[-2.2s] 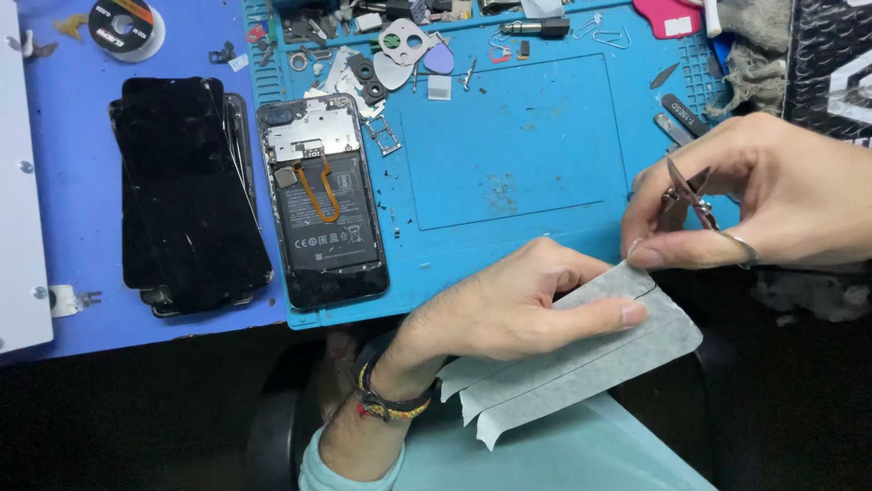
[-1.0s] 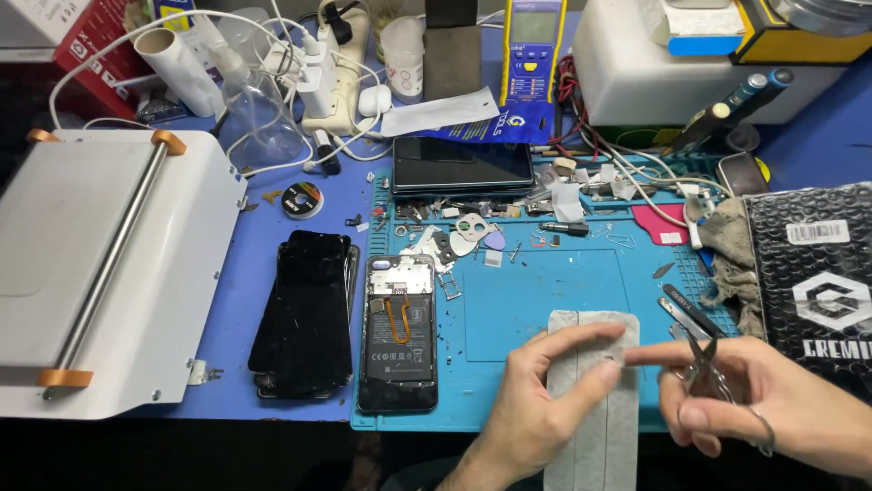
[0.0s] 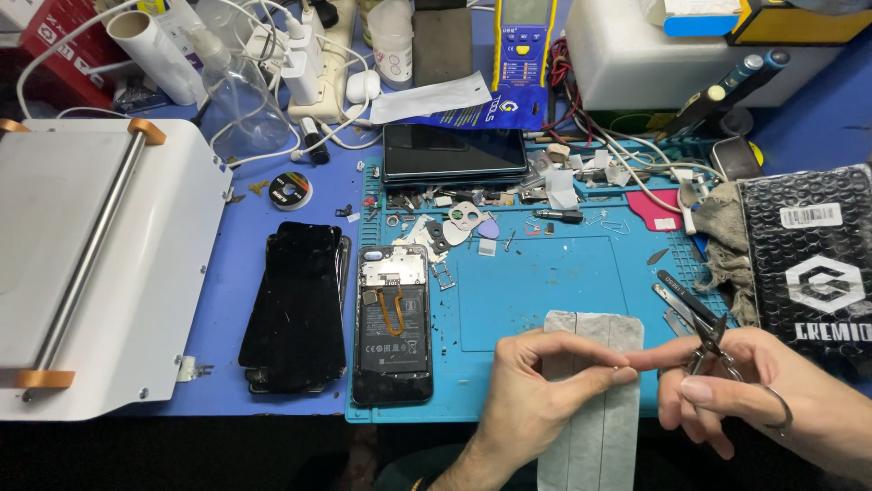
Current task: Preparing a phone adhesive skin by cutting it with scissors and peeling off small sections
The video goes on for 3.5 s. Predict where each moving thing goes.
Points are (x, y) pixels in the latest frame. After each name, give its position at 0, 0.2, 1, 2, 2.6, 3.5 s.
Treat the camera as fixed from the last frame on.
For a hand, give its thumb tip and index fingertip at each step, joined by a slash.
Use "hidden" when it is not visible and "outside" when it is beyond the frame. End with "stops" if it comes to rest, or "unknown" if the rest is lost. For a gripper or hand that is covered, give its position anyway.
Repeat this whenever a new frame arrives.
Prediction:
small metal scissors: (711, 352) (702, 352) (702, 342) (702, 322) (689, 327) (679, 340)
small white tape scrap: (620, 368) (631, 377) (631, 351) (641, 335) (644, 343) (628, 353)
left hand: (635, 371)/(626, 364) (634, 377)/(630, 369) (621, 359)/(636, 337) (625, 369)/(641, 329) (618, 369)/(634, 332) (624, 362)/(622, 354)
right hand: (675, 381)/(623, 370) (644, 379)/(631, 386) (644, 357)/(632, 344) (646, 334)/(639, 338) (647, 349)/(646, 354) (632, 362)/(629, 374)

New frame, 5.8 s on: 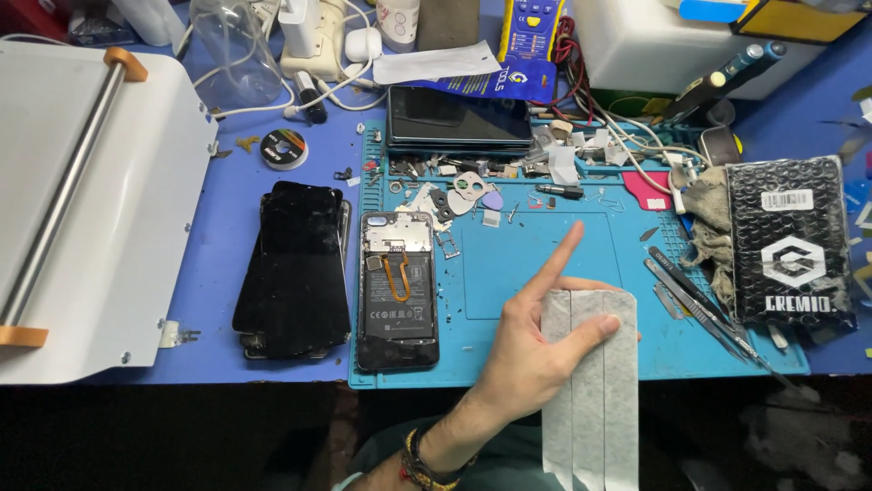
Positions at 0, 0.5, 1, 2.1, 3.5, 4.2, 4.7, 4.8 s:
phone panel covered in white tape strips: (590, 385) (587, 399) (630, 378) (548, 277) (571, 328) (587, 334) stops
small metal scissors: hidden (781, 340) (778, 303) (674, 383) (654, 429) (652, 314) (645, 305) (645, 304)
pointed white tape offcut: hidden hidden hidden (494, 183) (595, 245) (623, 260) stops
left hand: (614, 320)/(575, 223) (620, 329)/(575, 228) (561, 266)/(574, 255) (571, 276)/(564, 240) (578, 287)/(608, 271) (610, 310)/(612, 284) (612, 308)/(615, 281) (612, 309)/(615, 277)

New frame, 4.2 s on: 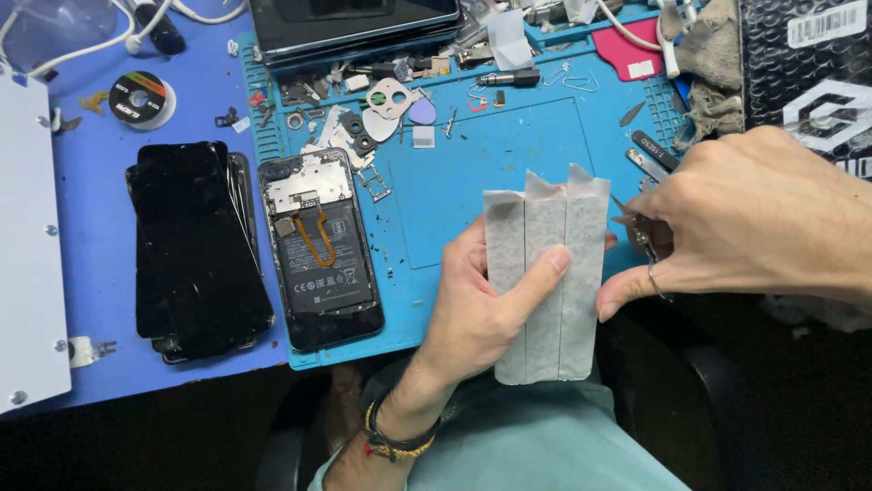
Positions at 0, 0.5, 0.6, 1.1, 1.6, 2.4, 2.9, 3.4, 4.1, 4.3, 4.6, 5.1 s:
phone panel covered in white tape strips: (545, 286) (548, 283) (549, 284) (547, 286) (547, 291) (556, 299) (561, 301) stops
small metal scissors: (640, 229) (630, 220) (631, 218) (633, 219) (635, 221) (662, 234) (666, 243) (669, 247) (669, 229) (672, 239) (710, 180) (708, 218)
pointed white tape offcut: (586, 181) (592, 182) (594, 184) (592, 184) (596, 188) (614, 206) (625, 216) (631, 221) (625, 215) (628, 213) (617, 205) (607, 203)
left hand: (569, 255)/(575, 214) (572, 252)/(580, 209) (573, 252)/(579, 204) (571, 255)/(576, 191) (572, 258)/(582, 210) (582, 271)/(602, 232) (590, 282)/(606, 208) (595, 286)/(609, 210) (593, 274)/(600, 193) (594, 276)/(603, 197) (590, 271)/(599, 193) (587, 271)/(598, 193)
right hand: (606, 317)/(708, 235) (594, 302)/(695, 230) (595, 303)/(686, 227) (596, 305)/(702, 236) (599, 312)/(703, 239) (636, 331)/(734, 236) (647, 337)/(738, 238) (646, 337)/(740, 248) (659, 300)/(729, 218) (656, 327)/(739, 223) (723, 248)/(693, 155) (676, 269)/(705, 190)

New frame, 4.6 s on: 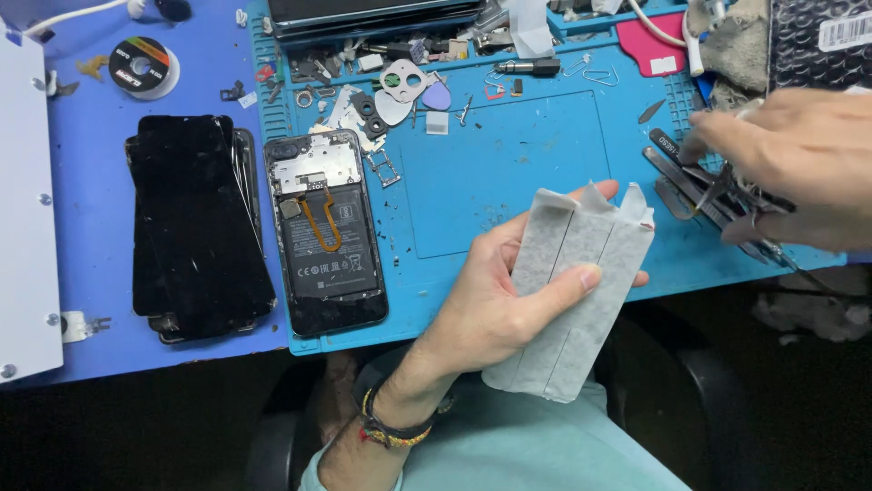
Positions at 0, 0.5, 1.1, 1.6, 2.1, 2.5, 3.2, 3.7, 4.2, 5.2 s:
small metal scissors: (722, 184) (718, 223) (698, 197) (694, 264) (699, 251) (710, 250) (678, 256) (662, 244) (670, 245) (708, 249)
pointed white tape offcut: (635, 205) (625, 202) (618, 188) (631, 195) (641, 217) (641, 211) (655, 233) (645, 226) (650, 230) (644, 221)
left hand: (604, 270)/(616, 191) (602, 270)/(615, 191) (594, 259)/(609, 200) (606, 261)/(617, 230) (613, 275)/(625, 259) (611, 273)/(622, 207) (622, 283)/(635, 229) (616, 275)/(630, 208) (618, 279)/(628, 203) (617, 277)/(624, 198)
right hand: (730, 254)/(707, 159) (681, 273)/(718, 194) (681, 231)/(667, 150) (707, 336)/(715, 289) (706, 317)/(715, 276) (719, 320)/(756, 274) (693, 324)/(713, 268) (676, 309)/(663, 245) (682, 315)/(672, 251) (719, 321)/(714, 277)

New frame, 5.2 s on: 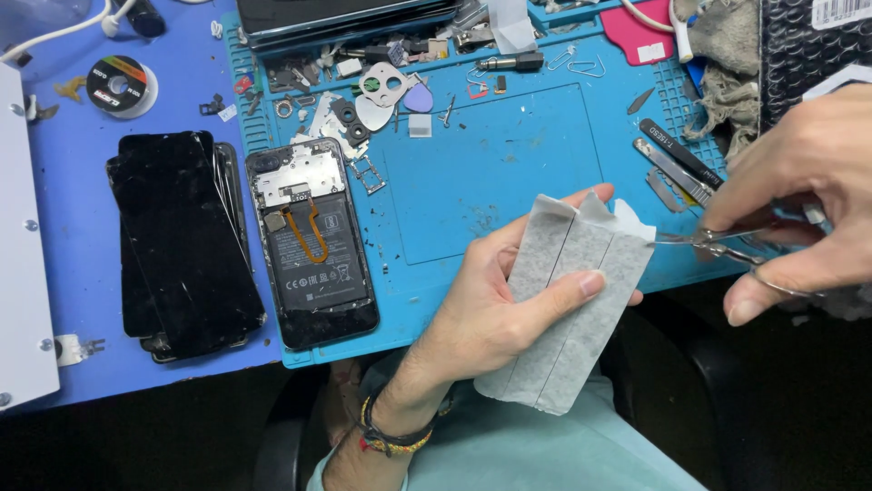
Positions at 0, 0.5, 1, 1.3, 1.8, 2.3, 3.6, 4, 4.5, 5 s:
phone panel covered in white tape strips: (563, 310) (566, 309) (563, 312) (551, 308) (552, 317) (548, 318) (550, 332) (549, 325) (547, 326) (550, 308)
small metal scissors: (704, 240) (692, 176) (620, 161) (696, 160) (646, 219) (636, 324) (663, 308) (717, 277) hidden hidden
pointed white tape offcut: (631, 220) (633, 220) (624, 207) (619, 199) (591, 209) (595, 219) (599, 232) hidden hidden hidden
left hand: (604, 279)/(611, 196) (607, 280)/(615, 189) (589, 280)/(538, 143) (565, 237)/(599, 205) (586, 231)/(580, 238) (583, 233)/(575, 242) (602, 260)/(619, 262) (582, 243)/(611, 215) (565, 240)/(556, 147) (558, 242)/(483, 135)
right hand: (718, 314)/(712, 269) (656, 231)/(636, 197) (596, 204)/(606, 165) (640, 205)/(676, 166) (621, 242)/(643, 210) (655, 317)/(624, 278) (651, 272)/(621, 256) (701, 243)/(681, 213) unknown

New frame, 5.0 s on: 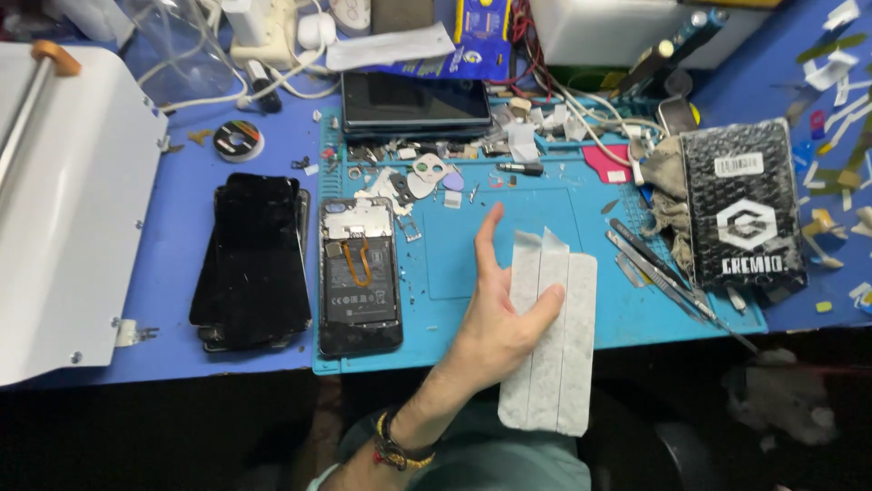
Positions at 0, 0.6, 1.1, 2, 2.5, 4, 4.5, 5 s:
phone panel covered in white tape strips: (548, 341) (552, 333) (562, 336) stops
small metal scissors: hidden (709, 360) (640, 310) (623, 314) (631, 315) (638, 315) stops
left hand: (557, 288)/(506, 210) (576, 295)/(570, 271) (586, 308)/(589, 289) (590, 313)/(592, 293) (588, 313)/(591, 298) (591, 318)/(591, 321) (587, 316)/(583, 323) (589, 317)/(592, 314)
right hand: (771, 475)/(779, 449) (690, 440)/(684, 357) (638, 386)/(685, 317) (627, 386)/(672, 308) (636, 381)/(691, 320) (633, 395)/(695, 330) (639, 399)/(690, 321) (640, 392)/(686, 317)

